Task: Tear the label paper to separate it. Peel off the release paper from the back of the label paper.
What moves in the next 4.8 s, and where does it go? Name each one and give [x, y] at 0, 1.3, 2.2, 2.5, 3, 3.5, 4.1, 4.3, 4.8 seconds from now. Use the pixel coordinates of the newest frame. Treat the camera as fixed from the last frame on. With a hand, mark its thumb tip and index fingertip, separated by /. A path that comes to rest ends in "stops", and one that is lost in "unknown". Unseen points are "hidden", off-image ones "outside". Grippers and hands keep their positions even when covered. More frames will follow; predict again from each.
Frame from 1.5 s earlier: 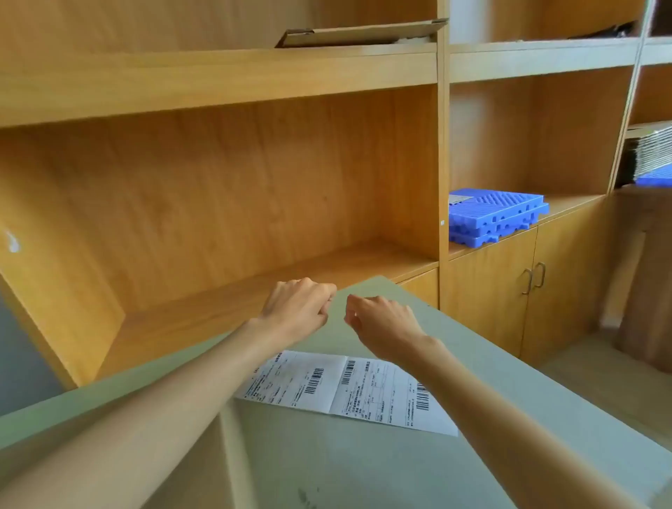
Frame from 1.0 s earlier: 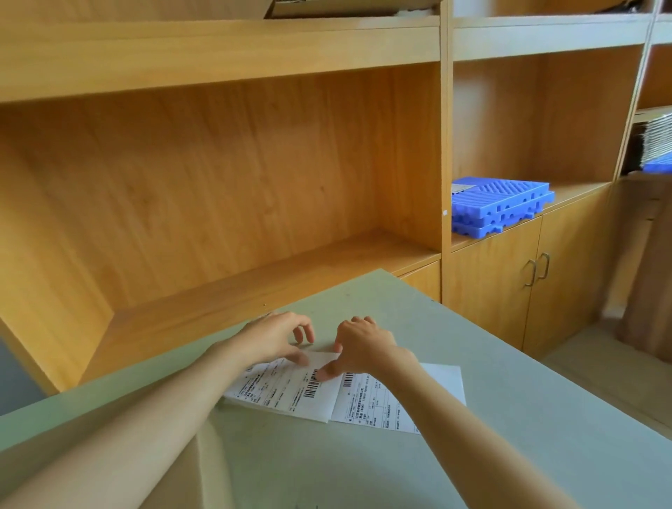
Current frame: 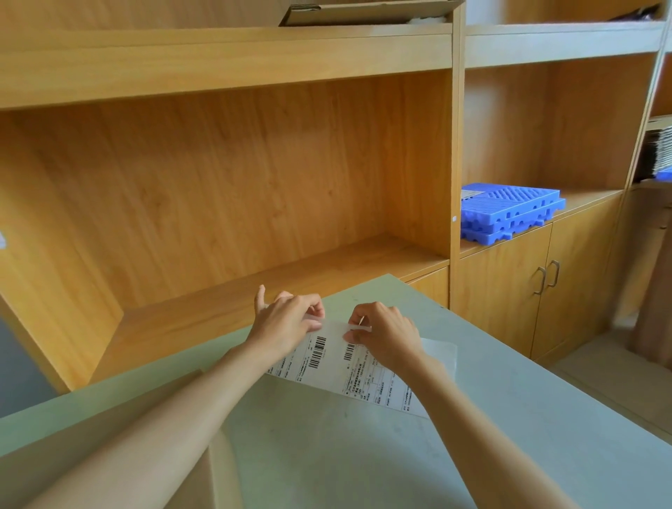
white printed shipping label: [395, 376] [395, 348] [420, 336] [429, 341] [416, 323] [370, 311] outside hidden hidden
folded stack of shipping labels: [310, 357] [294, 351] [295, 362] [293, 361] [293, 376] stops
left hand: [323, 317]/[322, 314] [322, 290]/[303, 308] [317, 293]/[299, 312] [318, 292]/[299, 312] [350, 318]/[358, 276] [324, 269]/[335, 237] outside/[18, 223] outside unknown
right hand: [345, 333]/[351, 327] [374, 299]/[366, 289] [415, 296]/[399, 279] [422, 292]/[407, 278] [413, 269]/[401, 261] [363, 247]/[358, 250] [165, 117]/[86, 119] [71, 65]/outside [52, 8]/outside

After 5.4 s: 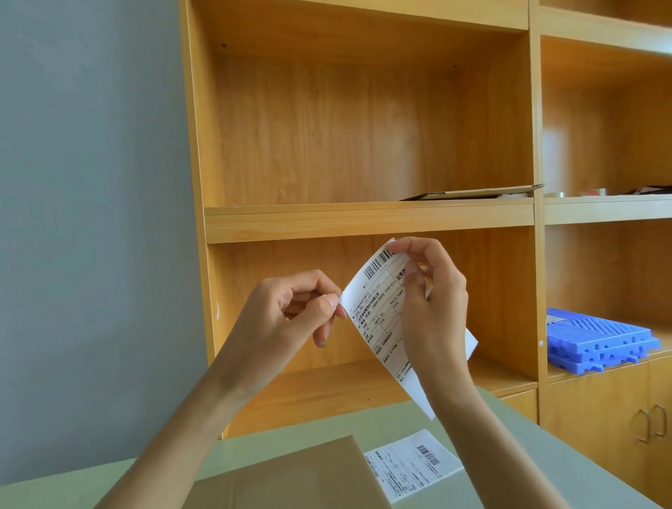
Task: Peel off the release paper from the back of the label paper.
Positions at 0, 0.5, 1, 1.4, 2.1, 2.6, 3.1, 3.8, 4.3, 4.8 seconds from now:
white printed shipping label: [397, 323] [340, 366] [345, 356] [330, 375] [317, 372] [329, 372] [335, 376] [341, 380] [339, 378] [333, 384]
left hand: [337, 296]/[345, 320] [336, 278]/[343, 305] [344, 282]/[349, 305] [328, 293]/[330, 320] [320, 296]/[318, 321] [320, 294]/[323, 323] [319, 299]/[322, 325] [321, 303]/[324, 325] [321, 305]/[325, 325] [324, 312]/[325, 329]
right hand: [419, 264]/[390, 248] [334, 271]/[350, 315] [345, 275]/[352, 307] [335, 294]/[345, 318] [325, 302]/[333, 326] [322, 310]/[331, 323] [321, 315]/[330, 324] [323, 321]/[332, 330] [326, 316]/[331, 329] [332, 314]/[335, 333]

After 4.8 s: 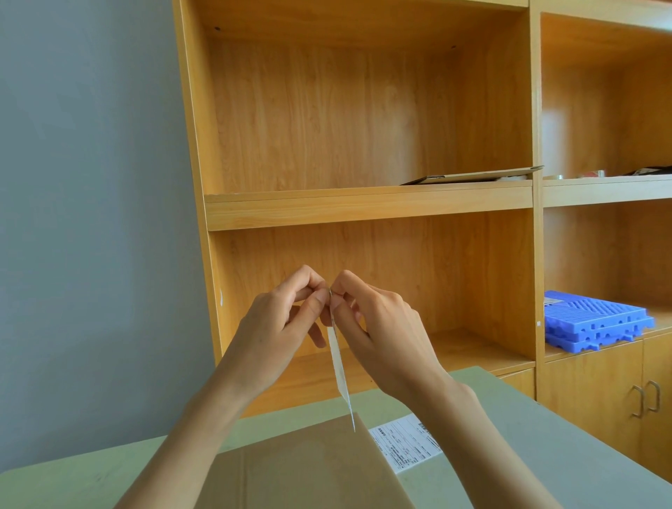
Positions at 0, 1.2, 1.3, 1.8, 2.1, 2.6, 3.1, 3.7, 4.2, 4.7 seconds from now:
white printed shipping label: [337, 359] [321, 334] [314, 338] [302, 341] [300, 340] [328, 385] [321, 384] [274, 347] [250, 345] [204, 352]
translucent white release paper: hidden hidden hidden hidden hidden hidden hidden [288, 307] [255, 309] [217, 322]
left hand: [327, 291]/[328, 307] [285, 287]/[300, 289] [284, 286]/[297, 287] [281, 287]/[289, 285] [285, 293]/[287, 272] [341, 309]/[333, 331] [326, 310]/[323, 324] [275, 273]/[279, 291] [238, 268]/[241, 286] [200, 258]/[206, 278]
right hand: [335, 293]/[338, 311] [365, 298]/[365, 301] [360, 300]/[361, 304] [355, 305]/[350, 318] [352, 310]/[346, 324] [343, 312]/[340, 328] [336, 315]/[338, 329] [306, 327]/[308, 335] [279, 320]/[273, 334] [234, 320]/[240, 336]

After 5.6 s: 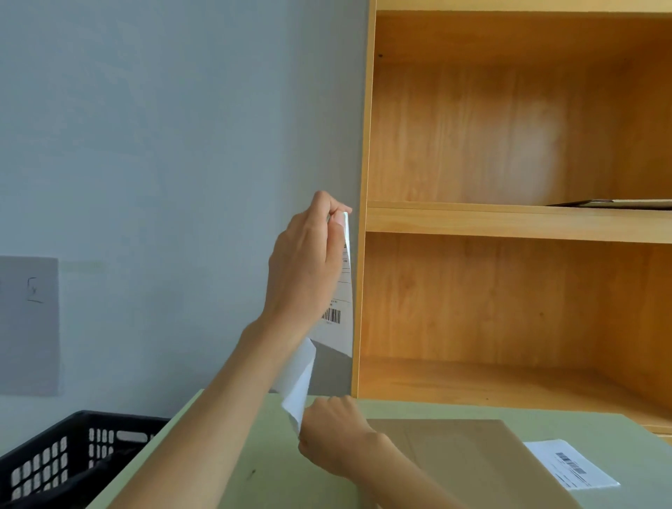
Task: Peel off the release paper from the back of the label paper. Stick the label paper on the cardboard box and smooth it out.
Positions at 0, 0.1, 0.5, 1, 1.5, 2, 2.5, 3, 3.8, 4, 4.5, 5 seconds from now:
white printed shipping label: [338, 294] [336, 291] [350, 295] [369, 338] [450, 389] [471, 405] [447, 443] [448, 461] [446, 472] [454, 481] [457, 481] [450, 449]
translucent white release paper: [296, 382] [290, 408] [329, 485] stops
left hand: [332, 210]/[339, 218] [326, 212]/[332, 225] [323, 215]/[327, 231] [368, 254]/[369, 269] [449, 325]/[450, 312] [451, 347]/[438, 357] [442, 398]/[428, 398] [442, 422]/[426, 408] [432, 423]/[413, 410] [427, 422]/[408, 410] [426, 422]/[406, 409] [435, 420]/[406, 406]
right hand: [312, 420]/[322, 432] [307, 425]/[315, 436] [321, 413]/[319, 419] [397, 303]/[377, 320] [443, 321]/[445, 340] [462, 345]/[474, 363] [450, 384]/[459, 399] [438, 416]/[454, 418] [435, 425]/[461, 418] [440, 423]/[472, 421] [461, 418]/[495, 448] [468, 438]/[489, 449]

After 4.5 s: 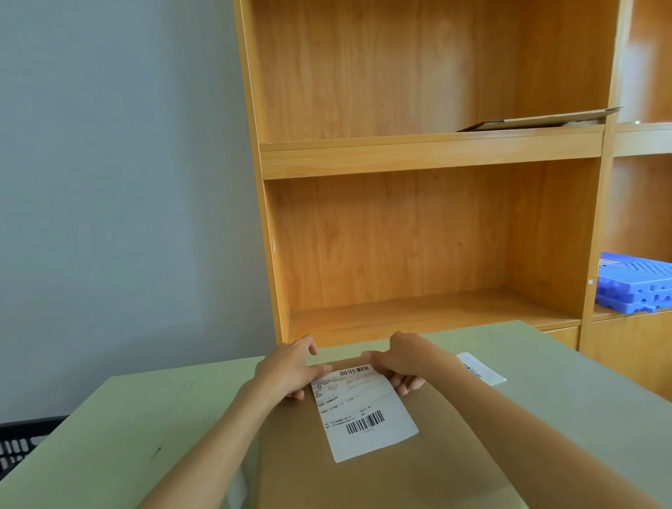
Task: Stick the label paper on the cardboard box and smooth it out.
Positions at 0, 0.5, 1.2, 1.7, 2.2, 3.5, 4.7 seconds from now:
white printed shipping label: [360, 410] [352, 384] [356, 385] [359, 413] [360, 414] [330, 401] [360, 415]
left hand: [332, 363]/[315, 355] [339, 360]/[316, 352] [355, 364]/[325, 347] [359, 372]/[331, 339] [366, 385]/[334, 346] [327, 380]/[333, 357] [355, 375]/[334, 344]
right hand: [362, 353]/[393, 374] [368, 370]/[382, 377] [368, 381]/[387, 390] [371, 381]/[403, 388] [372, 373]/[397, 385] [356, 393]/[348, 395] [365, 365]/[374, 357]

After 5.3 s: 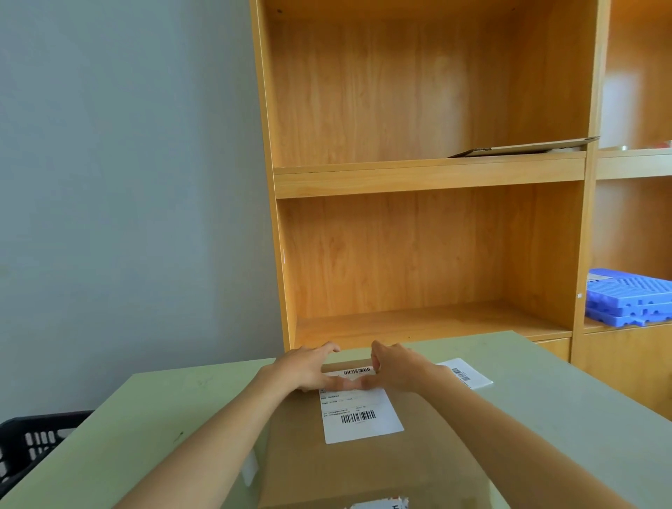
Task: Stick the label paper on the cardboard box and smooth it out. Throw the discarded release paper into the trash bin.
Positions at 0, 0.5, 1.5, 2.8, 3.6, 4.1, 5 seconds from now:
translucent white release paper: [250, 468] [250, 468] [250, 468] [250, 468] [250, 468] [250, 468] [194, 408]
left hand: [357, 386]/[339, 350] [358, 414]/[342, 364] [335, 374]/[329, 341] [362, 414]/[336, 363] [334, 411]/[327, 372] [260, 399]/[282, 401] [203, 401]/[201, 407]
right hand: [352, 382]/[377, 361] [357, 420]/[384, 380] [378, 367]/[395, 355] [365, 396]/[376, 377] [402, 397]/[404, 384] [294, 382]/[297, 389] [253, 398]/[237, 394]

